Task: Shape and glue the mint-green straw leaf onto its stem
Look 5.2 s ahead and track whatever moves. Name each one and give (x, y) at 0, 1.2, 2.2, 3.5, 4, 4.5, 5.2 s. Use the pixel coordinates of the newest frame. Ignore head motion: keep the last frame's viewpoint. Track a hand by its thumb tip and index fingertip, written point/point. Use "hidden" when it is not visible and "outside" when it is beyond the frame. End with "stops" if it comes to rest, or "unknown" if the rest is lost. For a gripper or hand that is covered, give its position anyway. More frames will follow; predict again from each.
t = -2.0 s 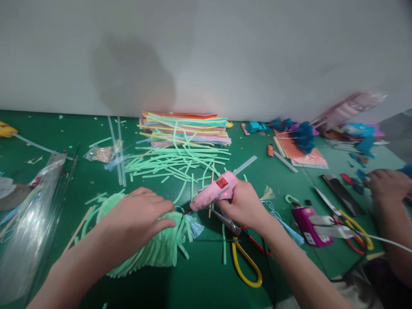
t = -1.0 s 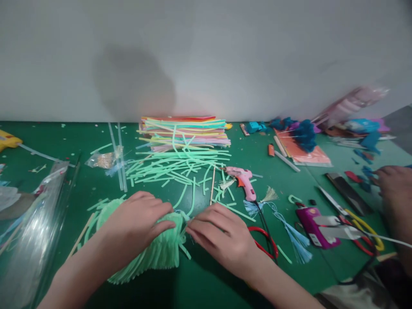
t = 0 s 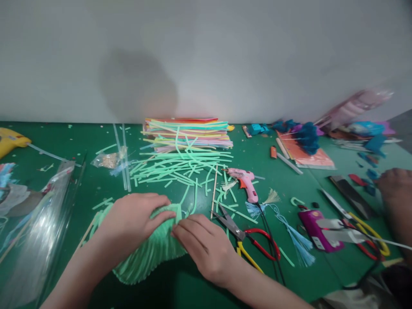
mint-green leaf with wire stem: (148, 247) (186, 264) (192, 296) (193, 299) (193, 298) (192, 296) (194, 293)
right hand: (181, 238)/(171, 230) (195, 223)/(192, 223) (190, 254)/(196, 258) (190, 253)/(196, 258) (188, 254)/(194, 259) (190, 254)/(194, 259) (208, 242)/(208, 251)

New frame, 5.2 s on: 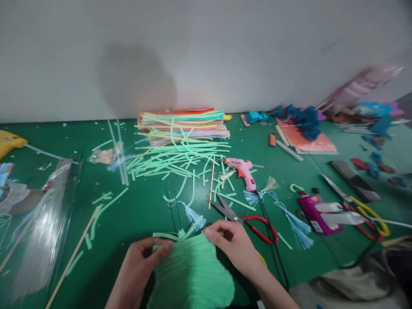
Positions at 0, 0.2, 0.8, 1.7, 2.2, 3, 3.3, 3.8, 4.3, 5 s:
mint-green leaf with wire stem: (191, 276) (191, 276) (192, 276) (192, 270) (187, 266) (187, 270) (189, 272) (190, 271) (191, 273) (185, 275)
left hand: (174, 241)/(173, 245) (175, 242)/(173, 249) (179, 236)/(178, 242) (185, 227)/(182, 232) (169, 224)/(172, 224) (176, 233)/(166, 241) (183, 237)/(169, 244) (189, 233)/(172, 234) (190, 234)/(177, 233) (181, 234)/(176, 241)
right hand: (204, 230)/(205, 239) (204, 227)/(208, 240) (193, 235)/(194, 240) (187, 229)/(188, 234) (189, 223)/(185, 225) (198, 226)/(195, 215) (201, 225)/(201, 229) (206, 232)/(205, 234) (205, 232)/(206, 233) (186, 232)/(187, 238)

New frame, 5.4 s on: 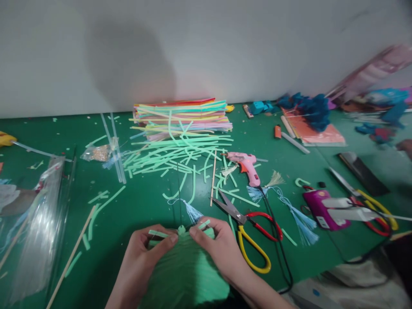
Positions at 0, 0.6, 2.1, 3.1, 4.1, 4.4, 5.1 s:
mint-green leaf with wire stem: (185, 275) (185, 273) (185, 272) (184, 276) (177, 252) (174, 258) (151, 279)
left hand: (179, 232)/(175, 241) (186, 229)/(176, 227) (180, 232)/(176, 235) (185, 233)/(178, 234) (183, 216)/(178, 209) (185, 218)/(182, 212) (180, 245)/(178, 234)
right hand: (189, 228)/(194, 238) (198, 226)/(200, 225) (194, 228)/(196, 234) (184, 237)/(186, 234) (189, 211)/(189, 213) (185, 218)/(190, 221) (185, 229)/(190, 230)

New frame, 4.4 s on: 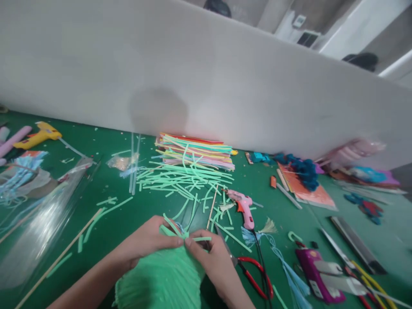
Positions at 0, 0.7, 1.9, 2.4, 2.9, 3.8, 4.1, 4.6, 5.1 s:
mint-green leaf with wire stem: (164, 279) (140, 294) (135, 295) (139, 286) (143, 275) (166, 205) (162, 199) (158, 201) (157, 197)
left hand: (184, 239)/(180, 234) (174, 264)/(173, 254) (167, 274)/(170, 262) (169, 267)/(176, 244) (171, 264)/(176, 245) (115, 201)/(140, 195) (177, 230)/(174, 220) (178, 230)/(173, 216) (173, 228)/(168, 213)
right hand: (184, 239)/(186, 245) (184, 247)/(185, 252) (170, 270)/(178, 266) (172, 260)/(178, 258) (174, 256)/(177, 257) (199, 220)/(197, 217) (188, 222)/(187, 215) (181, 220)/(184, 214) (179, 220)/(184, 214)

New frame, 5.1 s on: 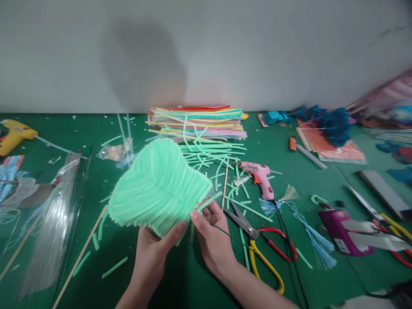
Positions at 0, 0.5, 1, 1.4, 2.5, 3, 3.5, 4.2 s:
mint-green leaf with wire stem: (160, 189) (163, 190) (160, 193) (160, 191) (165, 189) (155, 222) (152, 211) (160, 213)
left hand: (185, 219)/(177, 202) (174, 213)/(165, 193) (172, 214)/(156, 190) (168, 212)/(154, 189) (147, 200)/(150, 188) unknown
right hand: (190, 211)/(195, 202) (191, 209)/(197, 204) (192, 210)/(196, 206) (192, 209)/(197, 205) (193, 207)/(198, 204) (193, 249)/(185, 254) (214, 229)/(194, 224) (187, 242)/(192, 222)

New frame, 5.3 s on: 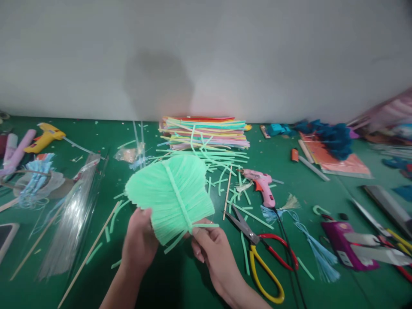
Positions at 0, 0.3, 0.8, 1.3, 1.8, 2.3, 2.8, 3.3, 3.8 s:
mint-green leaf with wire stem: (173, 196) (170, 190) (166, 190) (162, 188) (164, 188) (162, 187) (161, 186) (153, 187) (157, 188)
left hand: (150, 206)/(158, 196) (185, 218)/(181, 213) (184, 216)/(178, 215) (180, 210)/(172, 200) (179, 210)/(173, 200) (178, 208)/(171, 197) (178, 208)/(170, 196) (179, 210)/(172, 205) (182, 212)/(175, 206)
right hand: (189, 225)/(191, 236) (187, 223)/(191, 233) (186, 229)/(186, 232) (192, 230)/(191, 223) (186, 227)/(186, 225) (189, 228)/(184, 225) (189, 230)/(182, 226) (191, 223)/(189, 221) (190, 221)/(190, 226)

